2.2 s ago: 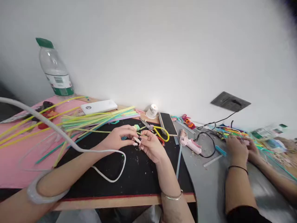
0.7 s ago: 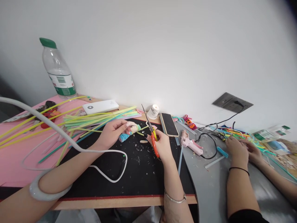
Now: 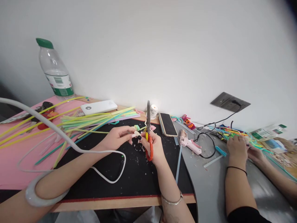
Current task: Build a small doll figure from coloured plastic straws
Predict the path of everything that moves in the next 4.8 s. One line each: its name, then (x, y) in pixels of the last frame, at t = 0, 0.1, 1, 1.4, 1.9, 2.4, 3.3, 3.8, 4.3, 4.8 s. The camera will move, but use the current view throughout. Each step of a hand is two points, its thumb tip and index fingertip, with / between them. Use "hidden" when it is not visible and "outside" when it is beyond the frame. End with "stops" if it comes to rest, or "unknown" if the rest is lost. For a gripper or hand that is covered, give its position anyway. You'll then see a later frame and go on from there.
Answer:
scissors with red and yellow handles: (148, 131) (149, 131) (146, 134) (142, 137) stops
small pale pink pipe-cleaner piece: (136, 134) (136, 132) (128, 125) stops
left hand: (135, 135)/(136, 136) (135, 135)/(137, 135) (130, 124)/(130, 127) stops
right hand: (138, 138)/(140, 138) (138, 138)/(141, 138) (141, 140)/(144, 138) (140, 144)/(148, 145) (138, 144)/(149, 145) (138, 144)/(149, 145) (136, 146)/(145, 144) (137, 145)/(146, 145) (140, 143)/(144, 146) (139, 144)/(144, 147)

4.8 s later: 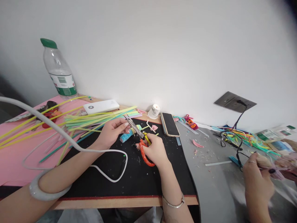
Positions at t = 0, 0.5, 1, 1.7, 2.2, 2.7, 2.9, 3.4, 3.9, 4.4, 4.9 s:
scissors with red and yellow handles: (142, 137) (142, 137) (147, 134) (142, 137) (142, 137) (142, 137) (148, 133) (150, 134) stops
left hand: (130, 123)/(129, 126) (130, 124)/(129, 126) (130, 124)/(130, 126) (129, 123)/(129, 126) (129, 123)/(129, 127) (130, 124)/(129, 127) (130, 124)/(130, 126) (130, 123)/(130, 126) (129, 124)/(124, 123) (130, 122)/(128, 120) (129, 122)/(128, 123)
right hand: (141, 143)/(146, 147) (141, 144)/(147, 148) (143, 140)/(143, 138) (139, 144)/(149, 145) (139, 144)/(149, 146) (139, 144)/(150, 148) (144, 137)/(151, 143) (150, 139)/(152, 136) (158, 132)/(155, 135) (144, 133)/(142, 131) (149, 131)/(147, 132)

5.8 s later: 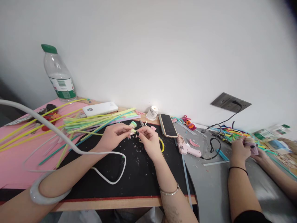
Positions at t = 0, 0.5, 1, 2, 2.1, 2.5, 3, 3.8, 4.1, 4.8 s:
short pale yellow pipe cleaner: (137, 131) (137, 131) (136, 131) (135, 133) (136, 133) (136, 132) (136, 133) (140, 126) (142, 124) (145, 121)
right hand: (138, 133)/(138, 133) (139, 133)/(137, 134) (138, 134)/(137, 134) (138, 135)/(136, 136) (138, 134)/(136, 135) (139, 134)/(135, 134) (139, 135)/(135, 135) (140, 134)/(137, 134) (141, 134)/(137, 134) (145, 131)/(142, 127)

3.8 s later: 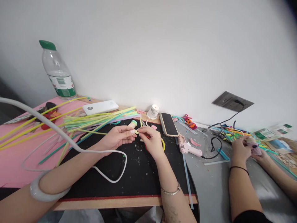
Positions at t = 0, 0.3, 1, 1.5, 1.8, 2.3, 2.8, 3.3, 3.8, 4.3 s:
small pale pink pipe-cleaner piece: (135, 132) (134, 132) (130, 130) (136, 137) (137, 142) (139, 144) (140, 144) (136, 138) (133, 132) (137, 136)
short pale yellow pipe cleaner: (141, 125) (142, 123) (145, 120) (139, 125) (137, 131) (135, 132) (136, 132) (131, 133) (149, 122) (149, 125)
left hand: (135, 132)/(136, 131) (135, 131)/(136, 131) (134, 128)/(131, 129) (135, 137)/(136, 140) (136, 139)/(136, 144) (137, 143)/(139, 149) (138, 143)/(140, 147) (140, 149)/(143, 156) (131, 131)/(135, 132) (139, 137)/(138, 135)
right hand: (140, 133)/(137, 133) (141, 133)/(137, 133) (146, 130)/(142, 126) (140, 134)/(139, 130) (142, 129)/(142, 135) (137, 135)/(142, 140) (137, 135)/(143, 140) (137, 140)/(142, 144) (148, 127)/(148, 132) (144, 131)/(147, 135)

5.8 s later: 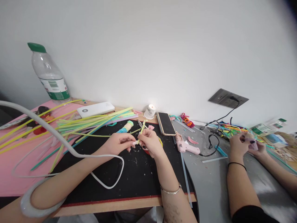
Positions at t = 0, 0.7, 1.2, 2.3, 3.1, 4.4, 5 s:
left hand: (136, 143)/(136, 144) (135, 143)/(136, 147) (136, 146)/(135, 152) (135, 143)/(134, 145) (136, 146)/(134, 145) (138, 145)/(135, 146) (137, 147)/(133, 151)
right hand: (138, 137)/(142, 138) (137, 138)/(143, 139) (136, 138)/(141, 140) (138, 134)/(140, 138) (136, 136)/(140, 140) (136, 134)/(139, 140) (134, 139)/(137, 144)

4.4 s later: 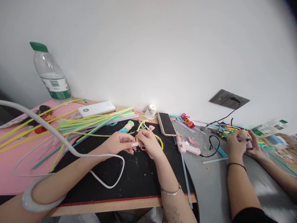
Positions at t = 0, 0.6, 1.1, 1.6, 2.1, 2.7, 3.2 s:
small pale pink pipe-cleaner piece: (135, 144) (133, 146) (130, 138) (128, 130) (130, 133) (131, 134) (133, 136)
short pale yellow pipe cleaner: (140, 128) (138, 132) (143, 138) (144, 138) (145, 131) (141, 129) (144, 129)
left hand: (139, 145)/(136, 146) (138, 147)/(133, 151) (136, 139)/(133, 141) (130, 131)/(130, 131) (132, 134)/(131, 133) (132, 134)/(132, 132) (134, 137)/(133, 136)
right hand: (136, 134)/(140, 140) (135, 139)/(138, 144) (136, 137)/(134, 141) (136, 137)/(135, 136) (142, 129)/(142, 131) (144, 132)/(143, 128) (165, 147)/(162, 141)

